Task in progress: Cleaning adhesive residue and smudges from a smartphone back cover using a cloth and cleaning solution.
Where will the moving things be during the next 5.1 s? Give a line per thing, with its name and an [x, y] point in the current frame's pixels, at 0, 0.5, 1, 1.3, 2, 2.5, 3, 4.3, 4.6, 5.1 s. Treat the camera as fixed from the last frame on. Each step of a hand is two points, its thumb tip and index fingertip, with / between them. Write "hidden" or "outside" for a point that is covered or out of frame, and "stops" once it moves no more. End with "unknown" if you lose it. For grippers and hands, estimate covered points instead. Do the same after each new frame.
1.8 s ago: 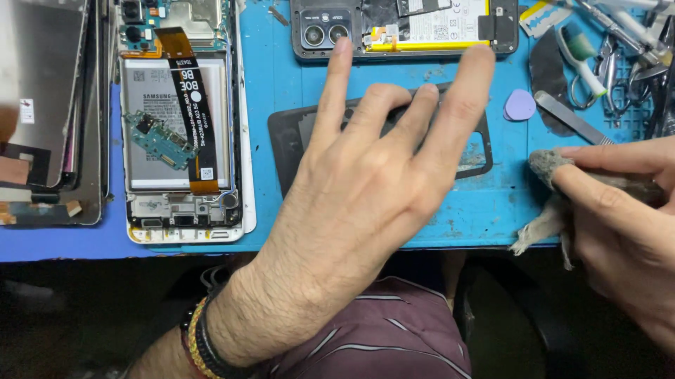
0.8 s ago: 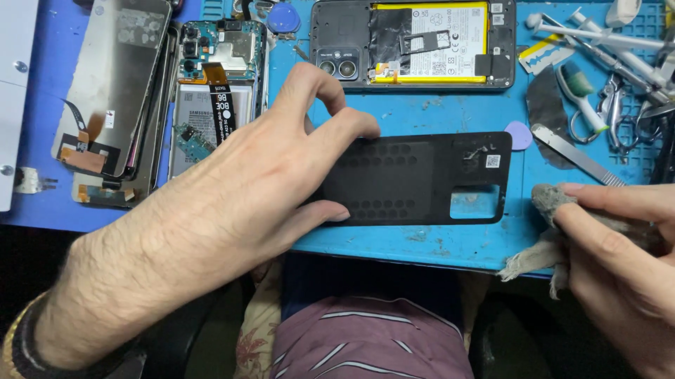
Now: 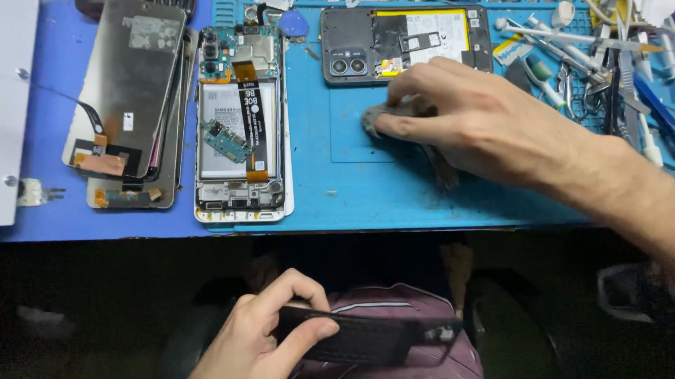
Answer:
black phone back cover: [364, 337] [350, 343] [377, 366] outside [417, 243] [417, 254] [420, 246] [415, 164] [427, 149] [403, 135]
gray cleaning cloth: [406, 124] [379, 139] [445, 148] [622, 372] [575, 270] [571, 270] [570, 260] [599, 195] [568, 206] [509, 187]
left hand: [332, 330]/[324, 321] [337, 309]/[315, 302] [357, 369]/[344, 308] outside [396, 281]/[426, 263] [421, 295]/[433, 280] [422, 285]/[429, 277] [442, 212]/[432, 122] [428, 190]/[434, 112] [414, 211]/[394, 158]
right hand: [421, 135]/[378, 133] [416, 147]/[356, 139] [481, 130]/[432, 125] [594, 340]/[576, 359] [620, 294]/[597, 280] [586, 281]/[579, 270] [567, 260]/[580, 274] [611, 191]/[606, 162] [568, 208]/[561, 187] [507, 212]/[483, 192]

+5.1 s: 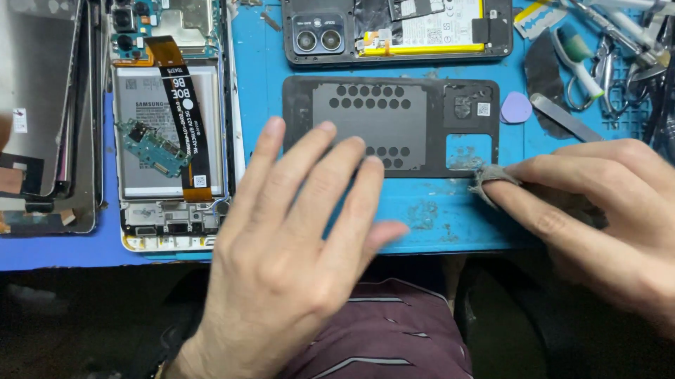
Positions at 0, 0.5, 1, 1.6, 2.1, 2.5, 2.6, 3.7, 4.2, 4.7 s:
black phone back cover: [390, 127] [389, 129] [390, 126] [386, 130] [392, 131] [395, 133] [394, 130] [371, 126] [391, 129] [433, 138]
gray cleaning cloth: [517, 187] [485, 178] [482, 176] [506, 180] [569, 206] [468, 188] [459, 185] [375, 197] [569, 206] [564, 205]
left hand: [401, 222]/[378, 159] [366, 196]/[383, 165] [369, 195]/[384, 166] [368, 196]/[383, 165] [368, 194]/[384, 165] [345, 200]/[353, 165] [343, 200]/[349, 166] [342, 204]/[336, 174] [409, 237]/[367, 159] [428, 189]/[447, 85]
right hand: [510, 216]/[485, 192] [506, 222]/[464, 190] [511, 234]/[465, 192] [529, 235]/[483, 190] [575, 195]/[558, 196] [478, 233]/[447, 203] [477, 229]/[441, 199] [377, 214]/[353, 191] [601, 237]/[587, 187] [568, 227]/[560, 196]

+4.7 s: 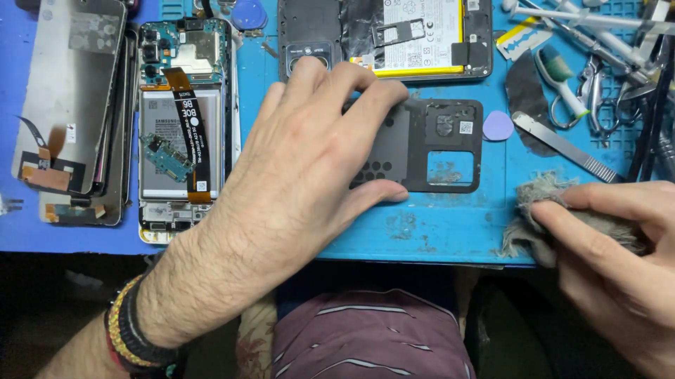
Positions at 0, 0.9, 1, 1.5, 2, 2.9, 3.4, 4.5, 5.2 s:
black phone back cover: [395, 145] [373, 235] [366, 235] [360, 238] [365, 236] [365, 193] [365, 199] [370, 202] [371, 199]
gray cleaning cloth: [548, 216] [539, 217] [519, 237] [414, 207] [462, 274] [507, 205] [449, 188] [548, 201] [527, 211]
left hand: [395, 193]/[399, 96] [367, 224]/[377, 175] [375, 273]/[363, 196] [378, 280]/[375, 221] [382, 274]/[376, 221] [424, 278]/[407, 190] [390, 215]/[397, 179] [396, 211]/[404, 183] [398, 223]/[420, 178]
right hand: [555, 239]/[541, 206] [545, 235]/[531, 210] [514, 282]/[507, 251] [415, 247]/[394, 198] [442, 325]/[430, 284] [499, 239]/[468, 204] [474, 219]/[439, 187] [540, 228]/[518, 192] [518, 231]/[484, 201]

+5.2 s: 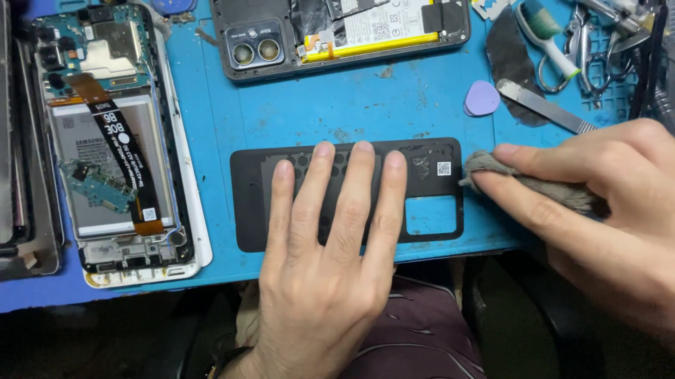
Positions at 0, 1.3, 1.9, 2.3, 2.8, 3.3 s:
gray cleaning cloth: [527, 184] [532, 203] [529, 244] [495, 212] [612, 203] [592, 236]
left hand: [382, 217]/[401, 163] [374, 202]/[402, 145] [374, 198]/[408, 142] [365, 190]/[387, 141] [433, 289]/[363, 165] [399, 251]/[325, 152]
right hand: [518, 208]/[478, 179] [529, 232]/[477, 195] [503, 291]/[461, 238] [501, 271]/[467, 224] [593, 230]/[552, 191] [553, 272]/[509, 242]

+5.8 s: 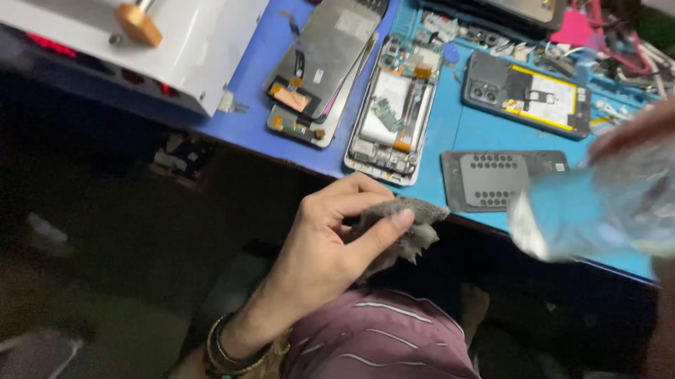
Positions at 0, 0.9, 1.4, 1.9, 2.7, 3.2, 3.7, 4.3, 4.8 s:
black phone back cover: [502, 181] [502, 181] [502, 181] [502, 181] [502, 181] [502, 181] [515, 195] [517, 192] [520, 187]
gray cleaning cloth: [403, 226] [346, 269] [358, 257] [481, 241] [605, 288] [662, 247] [628, 214] [620, 194] [593, 168]
clear plastic bottle: [596, 205] [558, 58] hidden hidden hidden hidden hidden hidden hidden
left hand: [404, 225]/[407, 218] [329, 249]/[342, 248] [356, 244]/[362, 242] [488, 247]/[489, 241] [604, 285]/[588, 274] [584, 207]/[601, 168] [567, 205]/[563, 156] [579, 194]/[566, 154] [582, 183]/[558, 157]
right hand: [565, 251]/[566, 204] outside unknown

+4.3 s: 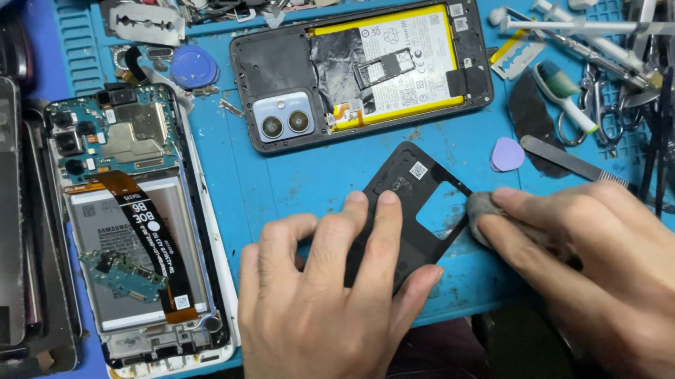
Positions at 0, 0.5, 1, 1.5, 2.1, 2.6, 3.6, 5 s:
black phone back cover: [380, 237] [378, 229] [375, 226] [378, 223] [378, 224] [383, 227] [381, 219] [389, 218]
gray cleaning cloth: [501, 221] [458, 176] [451, 174] [467, 187] [453, 179] [534, 218] [514, 231] [487, 200]
left hand: [434, 258]/[392, 201] [430, 241]/[380, 213] [427, 242]/[379, 209] [424, 241]/[375, 207] [424, 245]/[373, 209] [433, 255]/[384, 222] [426, 265]/[388, 208] [442, 279]/[378, 203]
right hand: [494, 264]/[473, 214] [489, 239]/[453, 183] [479, 227]/[448, 180] [488, 244]/[461, 195] [485, 232]/[446, 181] [511, 264]/[487, 214] [514, 256]/[500, 226] [502, 235]/[482, 195]

